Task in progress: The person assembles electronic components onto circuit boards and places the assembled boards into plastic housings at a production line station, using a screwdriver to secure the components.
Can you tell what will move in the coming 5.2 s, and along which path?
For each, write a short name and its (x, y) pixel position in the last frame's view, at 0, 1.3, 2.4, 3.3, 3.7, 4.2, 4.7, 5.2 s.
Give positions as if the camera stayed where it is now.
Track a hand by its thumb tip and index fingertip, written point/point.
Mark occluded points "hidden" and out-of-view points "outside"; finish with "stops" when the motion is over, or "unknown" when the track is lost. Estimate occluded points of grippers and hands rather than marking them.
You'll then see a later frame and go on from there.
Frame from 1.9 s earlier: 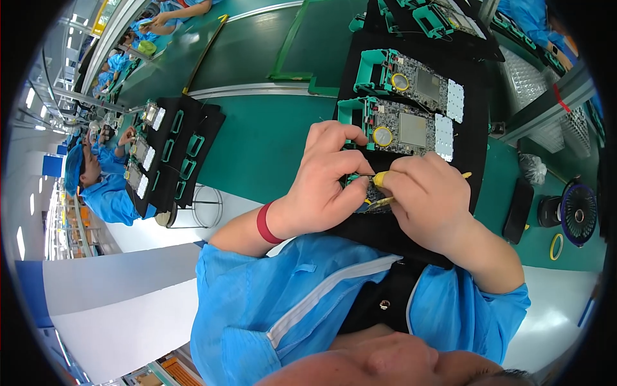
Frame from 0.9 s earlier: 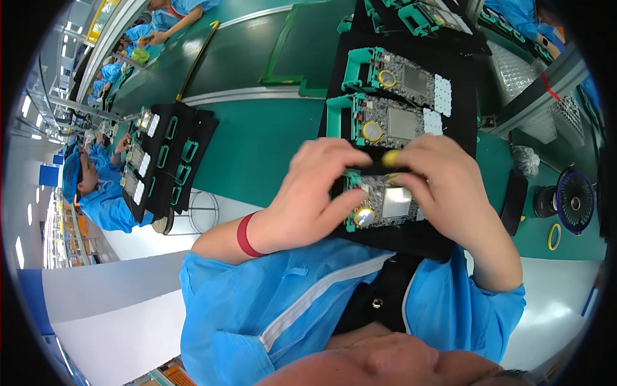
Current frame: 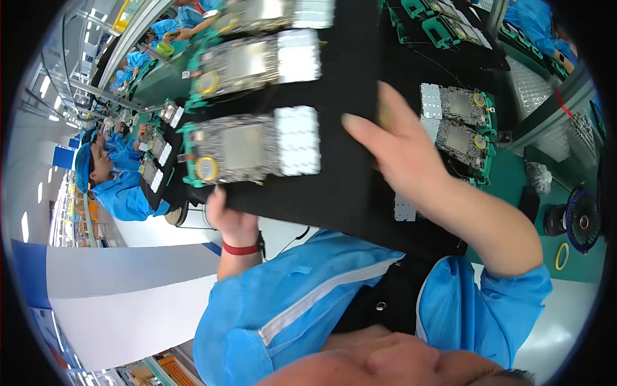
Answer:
thin yellow hand tool: hidden hidden hidden hidden hidden (473, 213) (449, 152) (475, 137)
black foam mat: (289, 101) (292, 125) stops
circuit board with green housing: (265, 12) (274, 107) stops
circuit board with green housing: (253, 66) (266, 134) stops
circuit board with green housing: (251, 147) (275, 167) stops
black foam mat: (434, 183) (414, 151) (431, 228) (424, 167) (424, 160) (398, 171) (409, 147) (409, 147)
circuit board with green housing: (410, 207) (425, 199) (390, 247) (423, 103) (423, 103) (423, 103) (423, 103) (410, 90)
circuit board with green housing: (461, 143) (459, 152) (452, 297) (393, 149) (400, 122) (410, 130) (408, 139) (402, 162)
circuit board with green housing: (458, 104) (454, 113) (494, 278) (389, 208) stops
left hand: (202, 205)/(213, 163) (322, 202)/(342, 211) (277, 187)/(333, 173) (312, 83)/(326, 66) (368, 121)/(361, 78) (370, 140)/(354, 87) (380, 82)/(380, 61) (387, 64)/(388, 65)
right hand: (345, 117)/(342, 93) (467, 86)/(465, 82) (496, 316)/(498, 276) (481, 234)/(488, 218) (471, 186)/(476, 165) (455, 213)/(478, 190) (429, 164)/(440, 117) (442, 144)/(456, 106)

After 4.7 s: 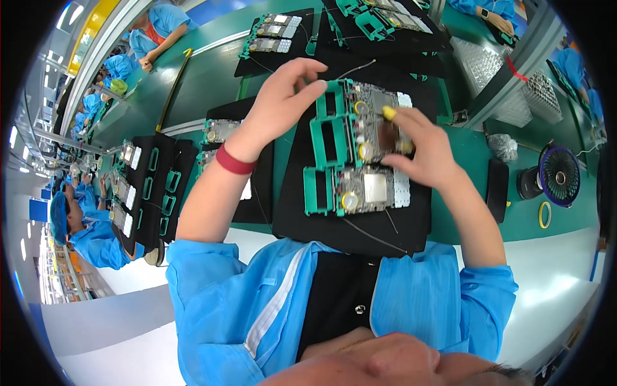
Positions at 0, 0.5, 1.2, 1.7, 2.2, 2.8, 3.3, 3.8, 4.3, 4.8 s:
thin yellow hand tool: (406, 145) (430, 125) (412, 111) (411, 114) (385, 113) (370, 109) (403, 171) (412, 143) (406, 149) (405, 150)
circuit board with green housing: (366, 98) (358, 92) (365, 122) (370, 123) (370, 124) (364, 122) (363, 102) stops
circuit board with green housing: (362, 140) (358, 164) (358, 164) (358, 164) (358, 164) (358, 164) (357, 178) (369, 161) (379, 158) (381, 158)
left hand: (326, 89)/(325, 69) (332, 70)/(334, 70) (349, 105)/(350, 99) (351, 120)/(347, 115) (349, 120)/(345, 115) (344, 118)/(344, 109) (334, 136)/(329, 136) (357, 140)/(358, 131) (358, 164)/(357, 160) (357, 161)/(353, 159)
right hand: (388, 160)/(392, 113) (397, 138)/(406, 99) (389, 117)/(399, 108) (388, 121)/(400, 110) (389, 119)/(386, 101) (371, 111)/(371, 107) (381, 185)/(393, 154) (386, 168)/(404, 140) (384, 165)/(402, 144) (392, 160)/(402, 139)

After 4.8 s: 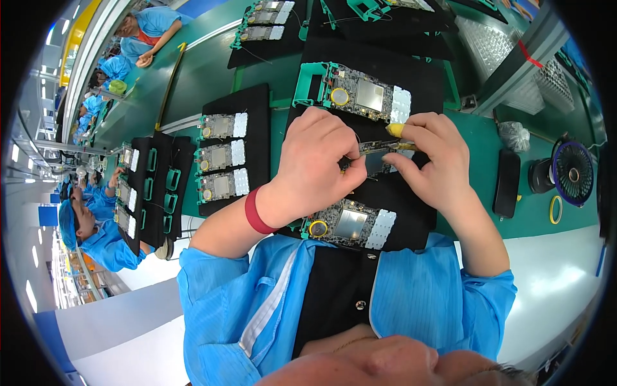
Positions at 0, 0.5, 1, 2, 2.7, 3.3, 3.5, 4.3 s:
thin yellow hand tool: (405, 146) (397, 149) (378, 148) (390, 210) (395, 173) (373, 183) stops
circuit board with green housing: (376, 157) (373, 159) (372, 160) (355, 136) stops
circuit board with green housing: (342, 224) (342, 224) (342, 224) (351, 225) (357, 191) stops
left hand: (352, 158)/(346, 158) (352, 158)/(344, 159) (352, 159)/(342, 160) (331, 203)/(335, 195) (334, 192)/(334, 194) stops
right hand: (391, 156)/(402, 134) (390, 157)/(385, 142) (382, 156)/(382, 144) (377, 226)/(385, 204) (377, 189)/(390, 171) (376, 188)/(373, 175) stops

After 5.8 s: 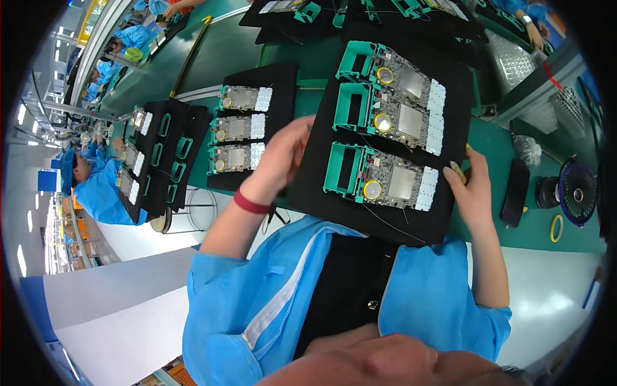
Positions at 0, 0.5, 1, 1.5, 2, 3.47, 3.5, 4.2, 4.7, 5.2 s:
thin yellow hand tool: (459, 173) (454, 130) (446, 106) (474, 134) (444, 99) (425, 87) (425, 87) (441, 88) (421, 78) (455, 85)
black foam mat: (386, 140) (358, 127) (223, 101) (247, 130) stops
circuit board with green housing: (395, 77) (338, 55) (160, 138) (233, 146) stops
circuit board with green housing: (390, 117) (347, 97) (189, 114) (241, 126) stops
circuit board with green housing: (383, 179) (359, 167) (238, 84) (253, 97) stops
black foam mat: hidden hidden (385, 162) (391, 148) (397, 140) stops
circuit board with green housing: hidden hidden (402, 84) (407, 87) (412, 93) (407, 88) (407, 88) (416, 93) (416, 93) (416, 77)
left hand: (307, 122)/(322, 113) (260, 113)/(293, 97) (207, 166)/(213, 151) (289, 155)/(303, 149) (398, 63)/(401, 56) (404, 79)/(403, 74) (404, 79)/(402, 74) (401, 80)/(399, 76) (402, 80)/(399, 76) (382, 75)/(393, 63)
right hand: (447, 170)/(464, 148) (434, 134)/(441, 102) (433, 103)/(422, 97) (461, 133)/(456, 123) (430, 107)/(436, 92) (420, 81)/(421, 72) (420, 81)/(421, 71) (438, 92)/(439, 79) (427, 82)/(426, 75) (443, 88)/(447, 77)

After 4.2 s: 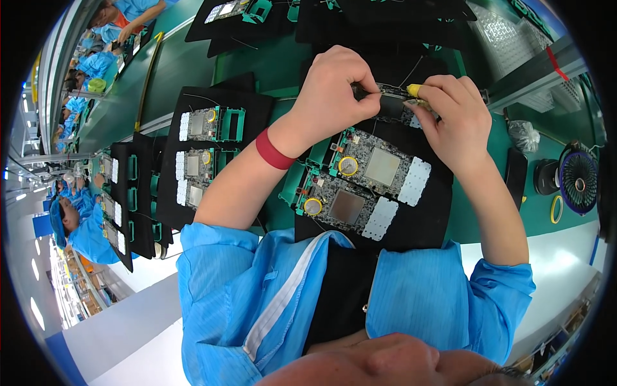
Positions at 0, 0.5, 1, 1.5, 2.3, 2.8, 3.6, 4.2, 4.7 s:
thin yellow hand tool: (422, 103) (395, 91) (441, 92) (427, 138) (426, 149) (389, 151) (380, 214) (422, 194) (418, 197)
circuit board with green housing: (390, 106) (390, 105) (389, 83) stops
circuit board with green housing: (372, 164) (372, 164) (372, 164) (374, 156) (382, 163) (381, 163) (376, 145) stops
circuit board with green housing: (340, 204) (340, 204) (340, 204) (340, 204) (340, 204) (340, 204) (338, 218) (372, 207) (373, 210)
left hand: (368, 95)/(365, 91) (370, 94)/(365, 91) (341, 97)/(354, 77) (351, 120)/(357, 106) (360, 158)/(352, 155) (358, 155)/(352, 153) (314, 191)/(321, 180) (352, 198)/(348, 192) (349, 202)/(344, 202)
right hand: (418, 106)/(420, 92) (403, 96)/(401, 88) (425, 98)/(430, 81) (405, 161)/(418, 133) (410, 163)/(420, 141) (397, 156)/(397, 144) (370, 228)/(378, 202) (400, 203)/(413, 186) (401, 204)/(414, 191)

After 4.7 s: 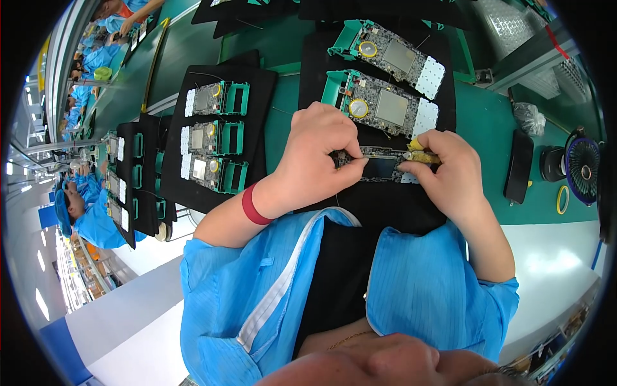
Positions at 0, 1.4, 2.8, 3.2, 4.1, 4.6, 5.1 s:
thin yellow hand tool: (424, 157) (376, 147) (286, 150) (297, 148) (305, 139) (491, 57) (484, 58)
black foam mat: (376, 130) (376, 130) (229, 141) (237, 147) (243, 143) stops
circuit board with green housing: (389, 55) (389, 55) (236, 85) (227, 96) (234, 86) stops
circuit board with green housing: (381, 104) (381, 104) (218, 131) (224, 139) (230, 137) stops
circuit board with green housing: (378, 166) (369, 164) (206, 181) (219, 190) (236, 190) stops
black foam mat: hidden hidden (441, 123) (441, 123) (441, 123) (436, 138) (425, 133)
circuit board with green housing: hidden hidden (457, 124) (457, 124) (457, 124) (457, 124) (448, 110)
circuit board with green housing: hidden hidden (406, 142) (406, 142) (406, 142) (406, 142) (423, 141)
left hand: (354, 160)/(349, 158) (353, 156)/(344, 157) (172, 160)/(169, 144) (180, 177)/(179, 167) (190, 186)/(189, 178) (287, 247)/(291, 238) (340, 186)/(369, 187)
right hand: (407, 165)/(419, 151) (385, 152)/(385, 147) (274, 157)/(286, 142) (293, 164)/(292, 144) (286, 149)/(294, 147) (486, 63)/(482, 57) (478, 66)/(481, 52)

